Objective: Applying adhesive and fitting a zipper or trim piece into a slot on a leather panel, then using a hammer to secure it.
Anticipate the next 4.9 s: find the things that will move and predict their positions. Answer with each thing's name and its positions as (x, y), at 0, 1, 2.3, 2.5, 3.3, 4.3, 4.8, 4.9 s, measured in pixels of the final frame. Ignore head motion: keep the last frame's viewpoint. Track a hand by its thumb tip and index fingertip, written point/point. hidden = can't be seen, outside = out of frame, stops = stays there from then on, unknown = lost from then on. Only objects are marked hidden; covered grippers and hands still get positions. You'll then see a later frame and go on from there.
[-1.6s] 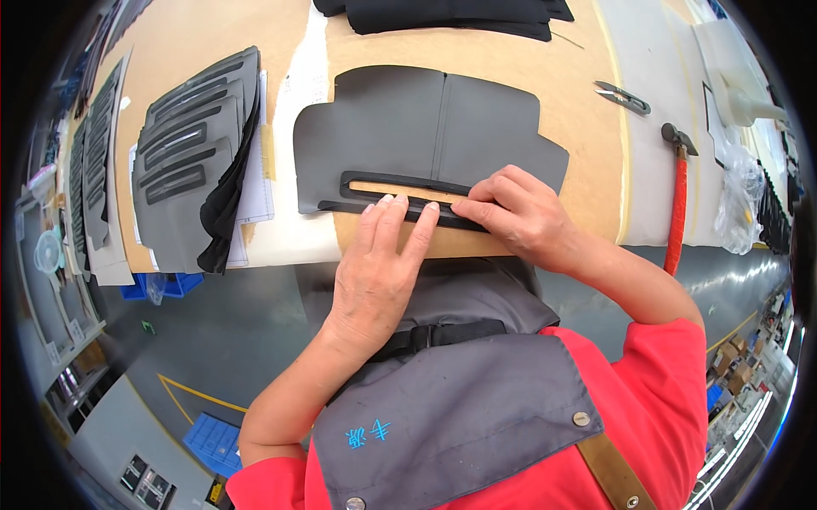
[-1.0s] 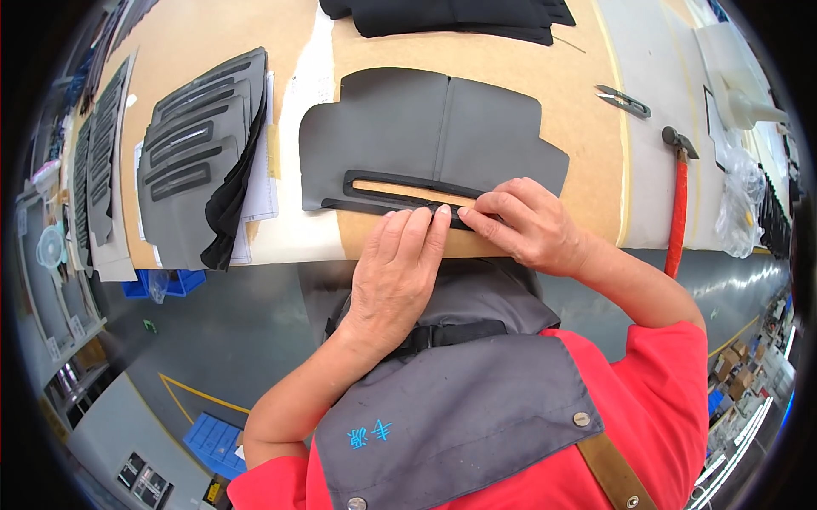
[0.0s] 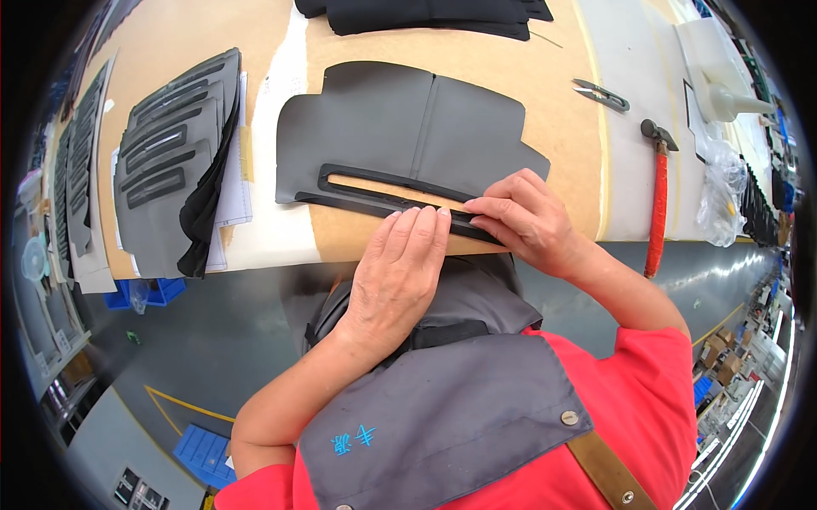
red-handled hammer: (660, 189) (660, 189) (660, 189) (660, 189) (518, 202) (515, 188) (514, 197) (527, 210)
left hand: (426, 255)/(445, 213) (426, 260)/(455, 220) (404, 251)/(443, 216) (368, 233)/(384, 200) (395, 227)/(403, 192) (390, 226)/(406, 197) stops
right hand: (483, 222)/(474, 208) (504, 236)/(480, 223) (629, 128)/(637, 109) (656, 148)/(673, 138) (511, 219)/(486, 164) (499, 199)/(483, 155) (515, 209)/(482, 174) (510, 213)/(487, 174)

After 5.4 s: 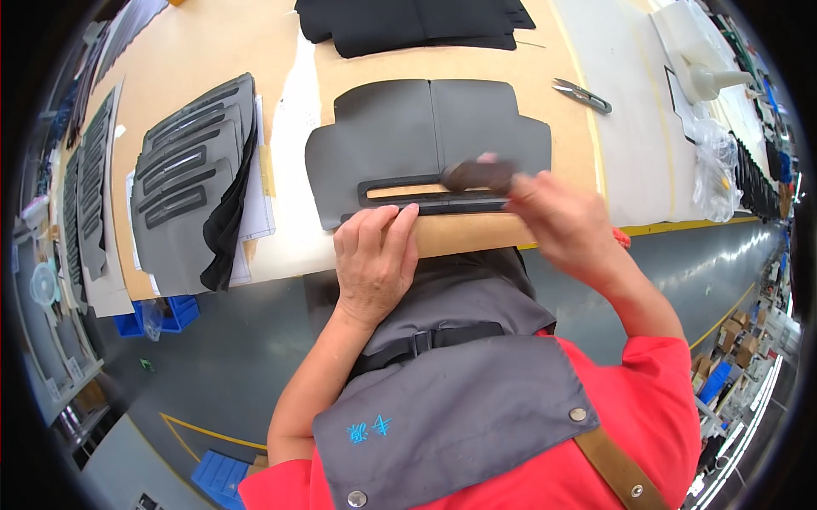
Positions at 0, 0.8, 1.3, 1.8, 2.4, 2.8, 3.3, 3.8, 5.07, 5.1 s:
slotted leather panel, grey back and black face: (430, 149) (434, 147) (432, 145) (433, 71) outside stops
red-handled hammer: (517, 198) (649, 156) stops
slotted leather panel, grey back and black face: (176, 236) (176, 236) (176, 236) (176, 236) (176, 236) (176, 236) (183, 187) (449, 181) (429, 194) (431, 192)
left hand: (405, 231)/(412, 207) (405, 233)/(423, 204) (401, 234)/(403, 202) (321, 102)/(313, 75) (398, 184)/(399, 168) (377, 258)/(378, 240) (352, 465)/(333, 490) (389, 197)/(382, 160) (413, 181)/(379, 128) (403, 183)/(369, 130)
right hand: (524, 206)/(490, 174) (479, 233)/(464, 200) (504, 223)/(496, 196) (551, 43)/(538, 30) (264, 104)/(265, 100) (236, 170)/(242, 152) (271, 48)/(267, 38) (503, 119)/(506, 116) (416, 117)/(413, 108) (405, 120)/(403, 110)

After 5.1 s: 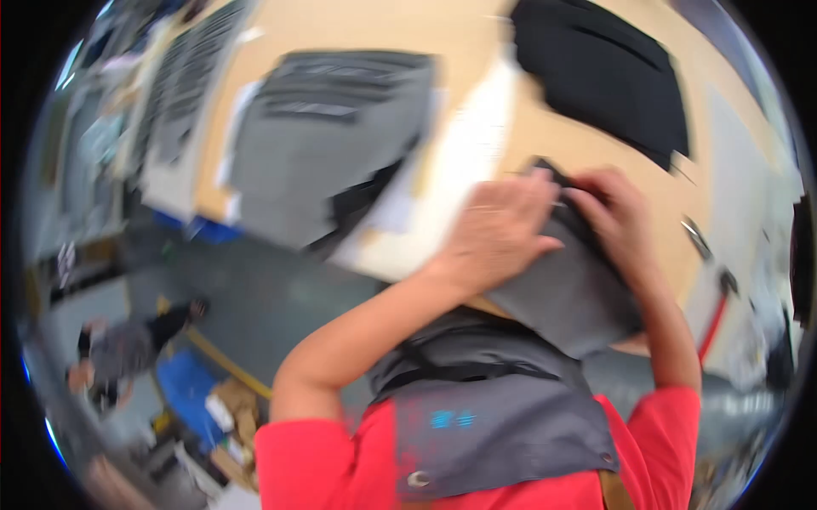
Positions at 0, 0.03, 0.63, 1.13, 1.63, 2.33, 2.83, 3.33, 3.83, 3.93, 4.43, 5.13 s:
slotted leather panel, grey back and black face: (562, 272) (564, 270) (581, 280) (579, 278) (573, 277) (558, 266) (549, 267) stops
left hand: (554, 251)/(555, 191) (544, 247)/(544, 187) (550, 253)/(555, 193) (546, 253)/(553, 197) (542, 245)/(548, 194) (550, 216)/(550, 172) (552, 227)/(555, 183) (563, 237)/(569, 193) (568, 254)/(575, 201) (569, 255)/(578, 205) (569, 267)/(580, 215) (568, 263)/(583, 218)
right hand: (585, 198)/(586, 187) (575, 195)/(577, 184) (579, 203)/(576, 187) (577, 217)/(568, 183) (562, 205)/(550, 171) (579, 208)/(567, 177) (583, 221)/(574, 197) (593, 224)/(592, 211) (598, 238)/(598, 223) (601, 245)/(597, 223) (602, 251)/(594, 221) (606, 258)/(596, 235)

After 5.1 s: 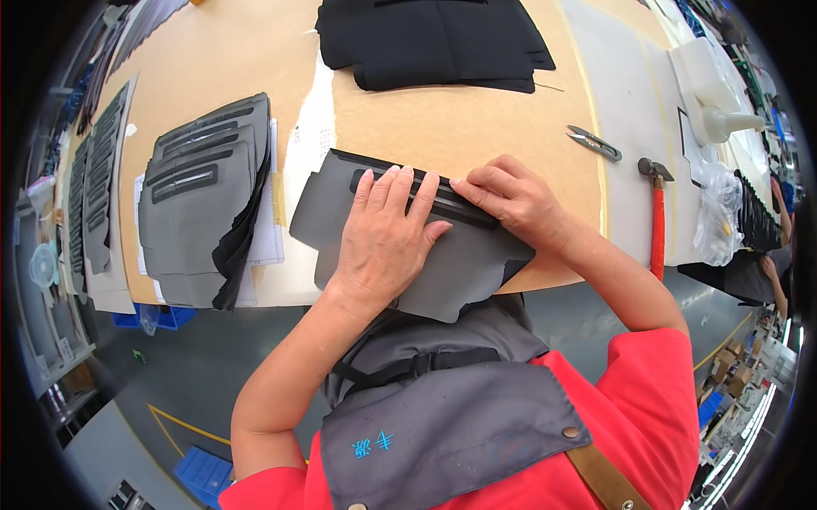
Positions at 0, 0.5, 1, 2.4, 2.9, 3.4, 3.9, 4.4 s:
slotted leather panel, grey back and black face: (419, 236) (417, 238) (412, 242) (416, 236) (442, 206) (449, 203) (445, 211) (449, 212)
metal thread snips: (595, 143) (595, 143) (595, 143) (595, 143) (595, 143) (582, 119) (464, 159) (467, 151)
left hand: (442, 223)/(434, 174) (454, 229)/(440, 184) (466, 231)/(455, 187) (416, 176)/(412, 157) (398, 177)/(389, 171) (399, 183)/(398, 186) (400, 202)/(402, 201) (394, 204)/(402, 208)
right hand: (483, 201)/(457, 184) (487, 204)/(463, 191) (495, 206)/(474, 190) (508, 164)/(504, 154) (517, 160)/(517, 145) (577, 125)/(568, 123) (453, 169)/(445, 171) (456, 165)/(451, 164)

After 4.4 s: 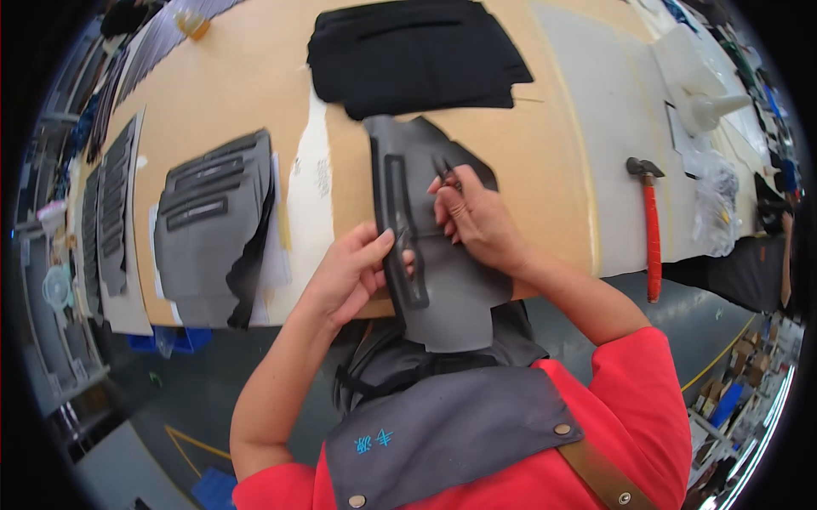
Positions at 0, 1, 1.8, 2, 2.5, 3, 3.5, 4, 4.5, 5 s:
metal thread snips: (448, 177) (435, 231) (420, 235) (418, 234) (437, 212) (440, 198) (436, 206) outside (454, 197) (453, 202)
left hand: (386, 232)/(395, 235) (384, 225)/(388, 231) (385, 225)/(389, 232) (384, 225)/(389, 230) (381, 225)/(385, 234) (362, 227)/(368, 232) (378, 221)/(382, 224) (391, 211)/(392, 214) (389, 219)/(394, 227) (351, 210)/(356, 220)
right hand: (439, 191)/(436, 191) (445, 241)/(431, 209) (439, 244)/(425, 219) (436, 245)/(423, 220) (438, 221)/(441, 203) (420, 198)/(440, 215) (418, 203)/(432, 216) outside (424, 189)/(437, 210) (423, 192)/(440, 210)

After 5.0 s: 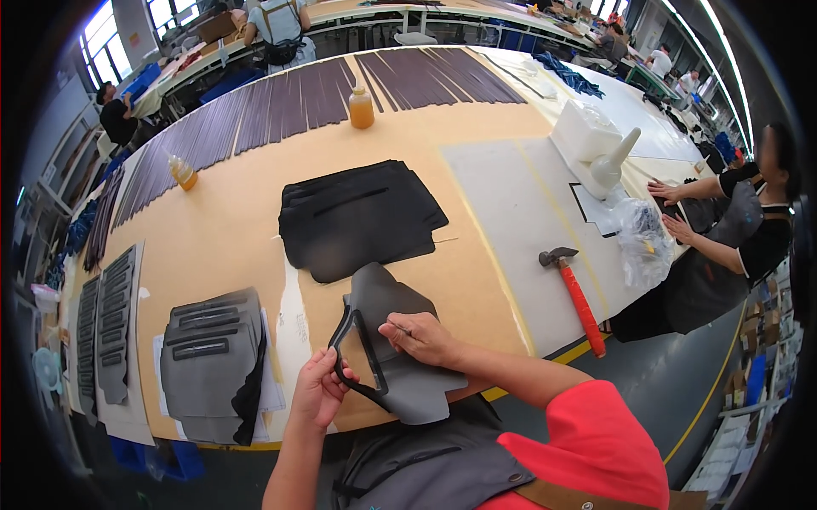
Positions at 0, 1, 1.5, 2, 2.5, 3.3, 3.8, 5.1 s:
slotted leather panel, grey back and black face: (400, 348) (390, 350) (397, 354) (396, 353) (398, 351) (399, 356) (400, 354) (372, 332)
metal thread snips: (403, 330) (393, 325) (400, 330) (400, 330) (409, 312) (423, 283) (419, 282) (428, 330)
left hand: (326, 346)/(331, 354) (337, 337)/(340, 347) (347, 344)/(349, 350) (348, 342)/(350, 347) (345, 335)/(351, 341) (354, 323)/(360, 333) (350, 326)/(358, 335) (329, 331)/(337, 338)
right hand: (378, 326)/(396, 338) (377, 332)/(391, 340) (377, 331)/(393, 339) (378, 329)/(393, 337) (386, 313)/(392, 331) (402, 295)/(406, 296) (400, 287)/(403, 287) (384, 349)/(356, 373)

